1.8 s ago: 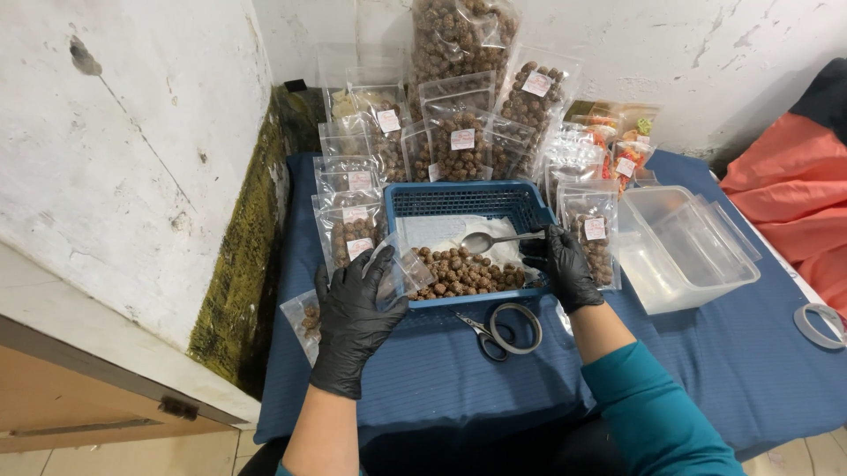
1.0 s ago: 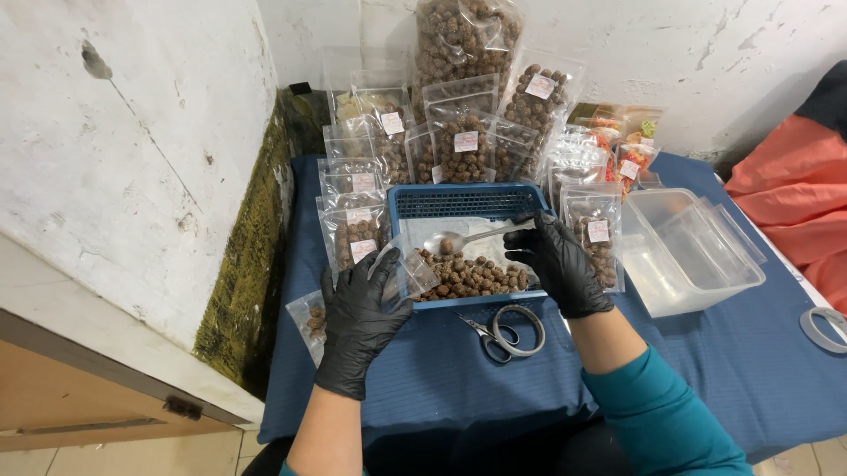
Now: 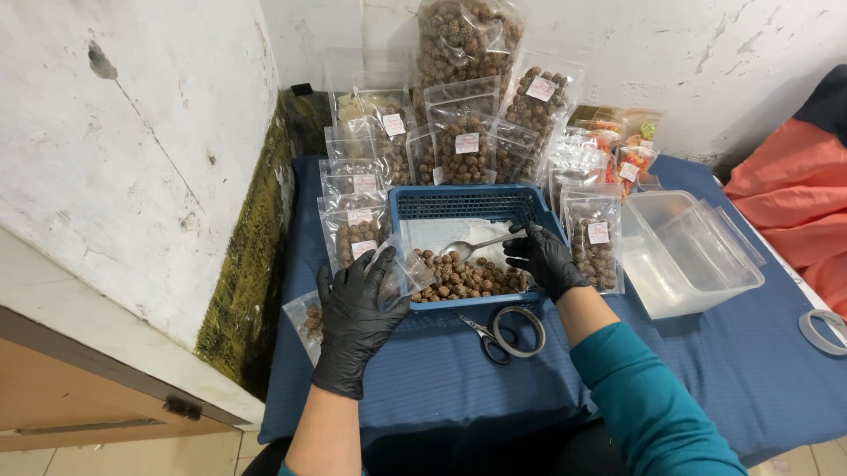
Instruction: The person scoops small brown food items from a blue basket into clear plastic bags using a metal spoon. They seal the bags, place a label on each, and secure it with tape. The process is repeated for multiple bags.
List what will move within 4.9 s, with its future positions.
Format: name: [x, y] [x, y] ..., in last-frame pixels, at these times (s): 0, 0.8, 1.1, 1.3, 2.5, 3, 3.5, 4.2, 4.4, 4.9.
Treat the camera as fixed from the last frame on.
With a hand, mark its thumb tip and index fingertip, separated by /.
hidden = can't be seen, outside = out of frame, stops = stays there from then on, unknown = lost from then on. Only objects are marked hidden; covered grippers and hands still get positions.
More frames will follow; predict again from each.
metal spoon: [483, 245] [455, 241] [472, 233] [474, 238] [444, 241] [455, 231] [456, 243] [448, 234] [482, 233] [491, 245]
unlabeled clear zip bag of brown snacks: [361, 295] [361, 293] [356, 293] [352, 292] [355, 293] [339, 291] [342, 291] [351, 288] [358, 270] [358, 286]
left hand: [410, 296]/[391, 242] [411, 299]/[393, 244] [404, 295]/[385, 243] [403, 292]/[380, 238] [401, 294]/[385, 242] [389, 286]/[367, 237] [391, 291]/[370, 238] [395, 292]/[375, 240] [377, 272]/[340, 235] [401, 293]/[382, 239]
right hand: [525, 224]/[511, 229] [510, 206]/[491, 214] [526, 216]/[508, 220] [521, 225]/[503, 228] [503, 213]/[479, 221] [498, 220]/[482, 222] [500, 227]/[483, 231] [511, 212]/[485, 217] [541, 217]/[524, 221] [538, 221]/[522, 230]

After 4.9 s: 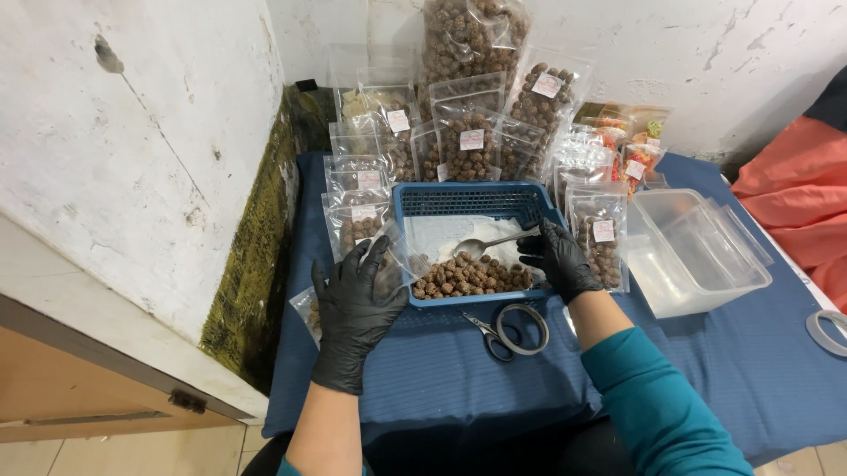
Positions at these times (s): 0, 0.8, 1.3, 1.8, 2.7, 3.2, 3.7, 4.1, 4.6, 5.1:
metal spoon: [495, 242] [462, 232] [472, 235] [451, 242] [449, 233] [499, 239] [489, 246] [484, 237] [439, 239] [475, 227]
right hand: [543, 219]/[526, 227] [521, 202]/[505, 209] [524, 216]/[507, 222] [495, 219]/[479, 226] [509, 201]/[488, 209] [540, 212]/[528, 220] [534, 219]/[518, 230] [534, 208]/[518, 219] [482, 217]/[463, 223] [523, 211]/[504, 216]

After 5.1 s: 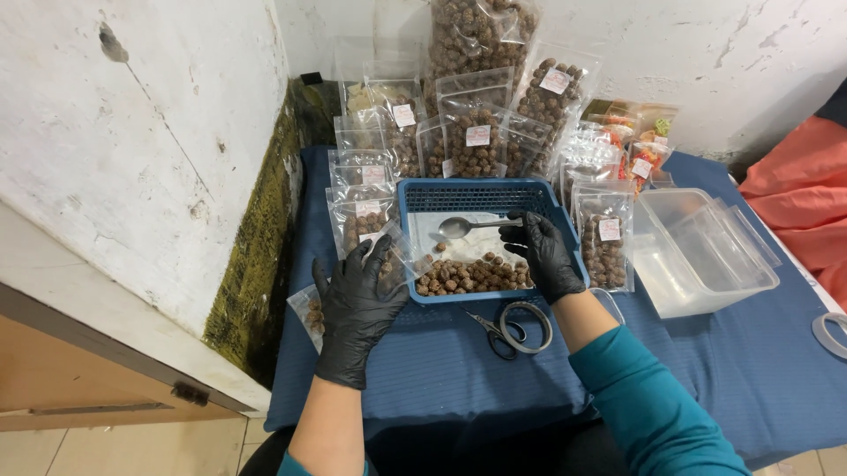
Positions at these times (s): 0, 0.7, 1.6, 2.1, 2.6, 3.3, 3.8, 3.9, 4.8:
metal spoon: [480, 225] [465, 241] [465, 232] [455, 234] [534, 259] [549, 268] stops
unlabeled clear zip bag of brown snacks: [360, 284] [359, 283] [356, 284] [363, 281] [378, 291] [454, 315] [479, 336] [459, 336] [469, 329]
left hand: [406, 283]/[387, 231] [409, 281]/[386, 229] [407, 283]/[385, 230] [412, 290]/[384, 229] [423, 296]/[346, 254] [488, 310]/[427, 284] [463, 360]/[391, 308] [464, 350]/[400, 300] [473, 351]/[460, 335]
right hand: [528, 209]/[509, 214] [510, 214]/[493, 223] [513, 212]/[497, 218] [520, 227]/[496, 225] [564, 290]/[557, 276] [525, 321]/[528, 296] [511, 342]/[511, 326] [485, 339]/[487, 333] [473, 360]/[475, 344]

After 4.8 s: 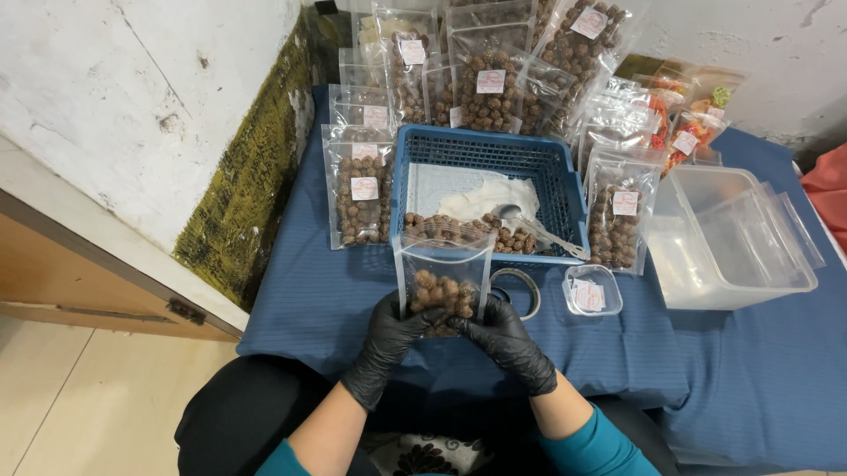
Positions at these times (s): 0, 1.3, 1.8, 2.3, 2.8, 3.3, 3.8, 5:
metal spoon: [537, 230] [537, 230] [537, 230] [532, 222] [536, 207] [521, 213] [518, 203] [475, 196]
unlabeled clear zip bag of brown snacks: [443, 284] [437, 277] [443, 278] [379, 248] [379, 249] [370, 247] [370, 249] [352, 243]
left hand: [446, 308]/[436, 290] [441, 282]/[385, 235] [493, 299]/[430, 226] [432, 268]/[406, 191] [418, 273]/[400, 206] [425, 270]/[394, 194] [435, 279]/[394, 190] [403, 261]/[373, 194]
right hand: [439, 314]/[444, 299] [434, 331]/[438, 303] [421, 336]/[439, 292] [549, 231]/[543, 218] [561, 224]/[553, 213] [544, 216]/[543, 212] [534, 202]/[539, 200] [492, 196]/[495, 192]

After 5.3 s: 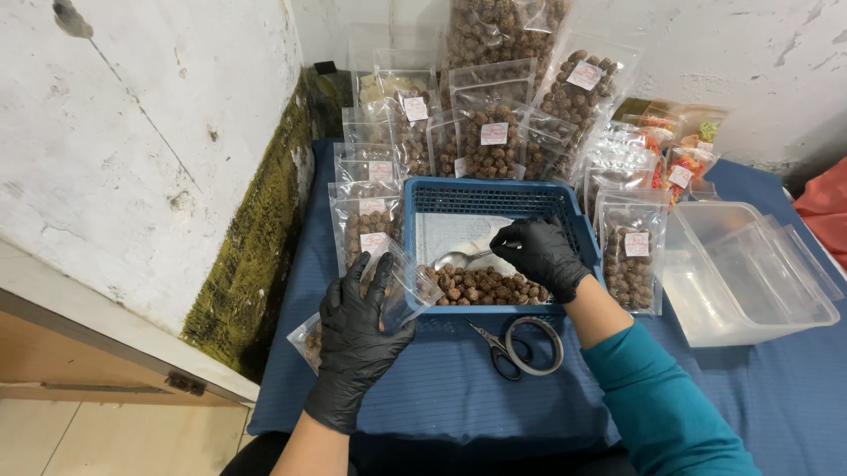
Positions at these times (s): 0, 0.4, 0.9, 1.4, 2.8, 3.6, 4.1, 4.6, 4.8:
metal spoon: [478, 255] [489, 247] [449, 258] [486, 249] [460, 249] [476, 273] [479, 258] [472, 267] [476, 255]
unlabeled clear zip bag of brown snacks: [368, 308] [367, 310] [365, 314] [360, 312] [362, 314] [354, 314] [347, 314] [354, 316] [356, 314]
left hand: [423, 321]/[388, 254] [438, 311]/[384, 245] [426, 325]/[391, 254] [411, 317]/[380, 253] [408, 322]/[388, 257] [401, 315]/[381, 252] stops
right hand: [494, 251]/[499, 247] [504, 237]/[509, 234] [465, 249]/[468, 246] [498, 248]/[504, 244] [479, 243]/[488, 243] [492, 264]/[496, 262] [492, 252]/[497, 252] [488, 262]/[494, 258] [492, 250]/[496, 246]

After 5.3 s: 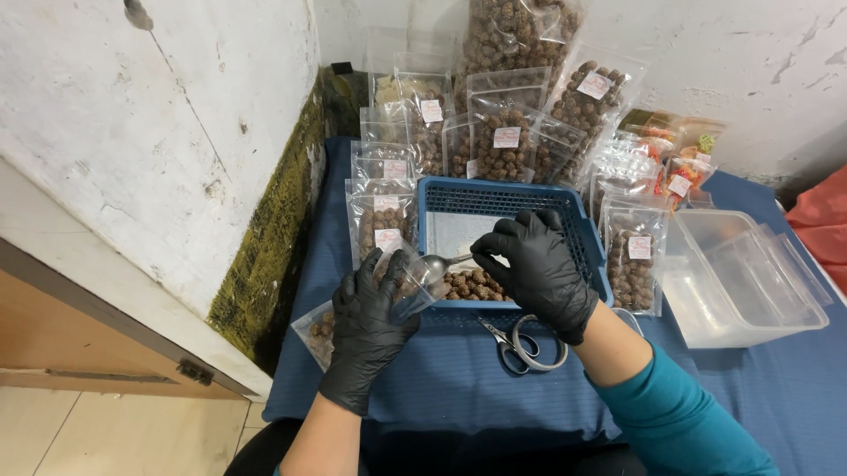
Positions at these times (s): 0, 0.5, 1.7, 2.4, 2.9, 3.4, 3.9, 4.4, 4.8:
metal spoon: [459, 259] [537, 260] [523, 278] stops
unlabeled clear zip bag of brown snacks: [371, 305] [402, 291] [470, 337] [491, 326] [463, 326] [460, 335] [460, 342] [471, 316] [466, 312]
left hand: [422, 313]/[399, 245] [440, 296]/[389, 239] [492, 368]/[413, 294] [472, 364]/[457, 331] [463, 350]/[451, 331] [466, 361]/[462, 339] [461, 355]/[457, 331] [468, 329]/[466, 307] [478, 312]/[462, 287]
right hand: [473, 255]/[484, 256] [570, 277]/[554, 268] [473, 374]/[475, 334] [472, 357]/[478, 337] [460, 370]/[469, 338] [470, 371]/[466, 344] [469, 372]/[465, 345] [492, 339]/[493, 313] [470, 315]/[482, 288]

